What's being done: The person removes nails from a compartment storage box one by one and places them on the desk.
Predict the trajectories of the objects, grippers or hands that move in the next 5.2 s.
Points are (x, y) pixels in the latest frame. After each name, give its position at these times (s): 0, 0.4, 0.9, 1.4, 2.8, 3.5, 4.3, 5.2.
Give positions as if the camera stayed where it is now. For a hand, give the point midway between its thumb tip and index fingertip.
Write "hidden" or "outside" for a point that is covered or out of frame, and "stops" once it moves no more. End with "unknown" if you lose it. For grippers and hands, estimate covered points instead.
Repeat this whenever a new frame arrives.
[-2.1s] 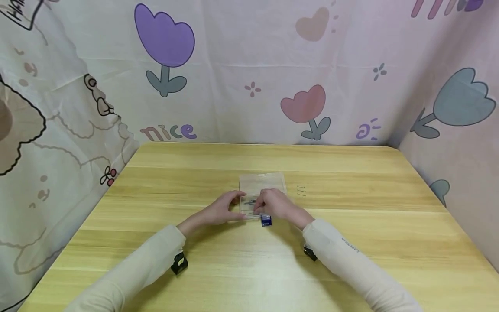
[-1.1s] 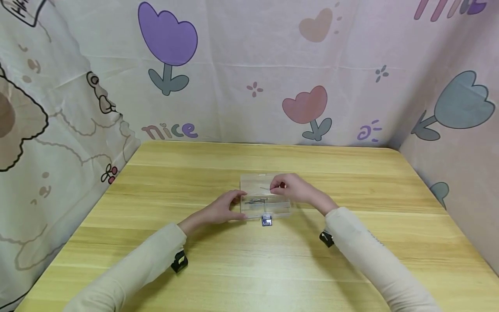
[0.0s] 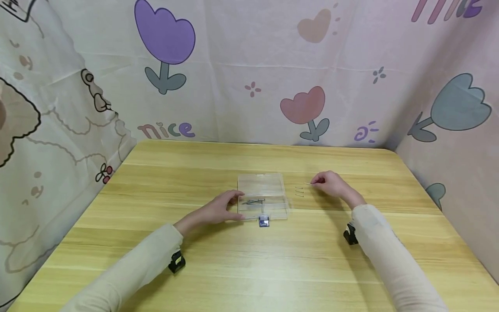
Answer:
right hand: (309, 185) (311, 189) (311, 190) (311, 190) (310, 184) (268, 199) (247, 216) (247, 215)

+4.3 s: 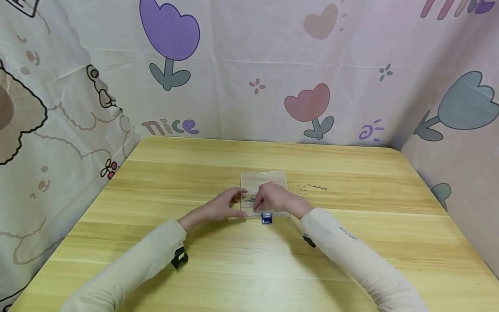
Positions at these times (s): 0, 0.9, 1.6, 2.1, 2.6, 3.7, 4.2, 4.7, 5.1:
long metal nail: hidden hidden hidden hidden hidden (303, 181) (315, 191) stops
right hand: (250, 213) (250, 213) (250, 213) (249, 213) (250, 212) (304, 185) (316, 193) stops

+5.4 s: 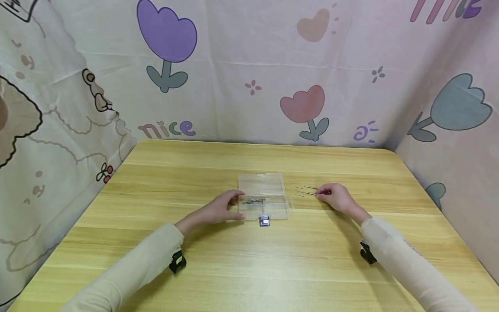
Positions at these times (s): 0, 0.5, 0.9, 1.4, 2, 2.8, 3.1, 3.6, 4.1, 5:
right hand: (314, 196) (315, 196) (316, 196) (313, 192) (282, 196) (253, 201) (249, 202) (248, 203) (248, 203) (270, 184)

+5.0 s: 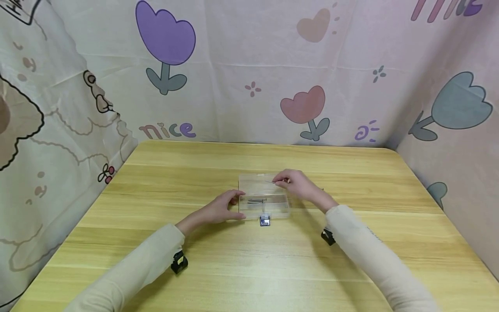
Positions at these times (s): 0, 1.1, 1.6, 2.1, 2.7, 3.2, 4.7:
long metal nail: (271, 182) (326, 183) (332, 190) (335, 190) stops
right hand: (271, 184) (326, 184) (333, 190) (335, 193) (336, 193) (337, 193) (283, 195)

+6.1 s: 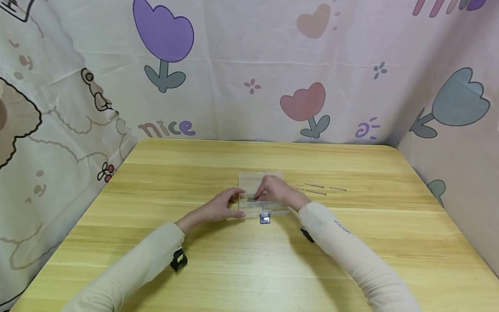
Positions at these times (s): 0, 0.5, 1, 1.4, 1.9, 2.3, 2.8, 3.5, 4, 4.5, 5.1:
long metal nail: hidden hidden hidden (254, 198) (261, 188) (271, 186) (293, 182) (322, 188) (334, 191) (338, 195) (338, 195)
right hand: (252, 202) (252, 202) (251, 201) (251, 201) (259, 191) (271, 189) (290, 185) (324, 188) (334, 193) (339, 197) (339, 198)

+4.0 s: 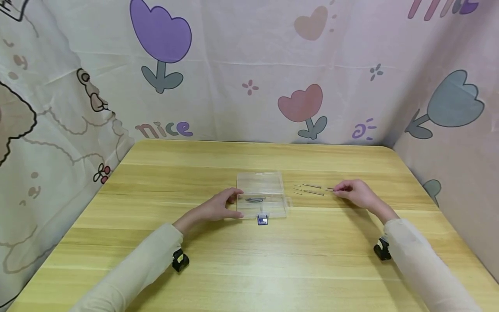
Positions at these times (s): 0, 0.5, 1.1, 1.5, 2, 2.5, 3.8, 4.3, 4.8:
right hand: (331, 193) (337, 197) (337, 198) (335, 199) (335, 199) (336, 198) (270, 196) (254, 201) (250, 203)

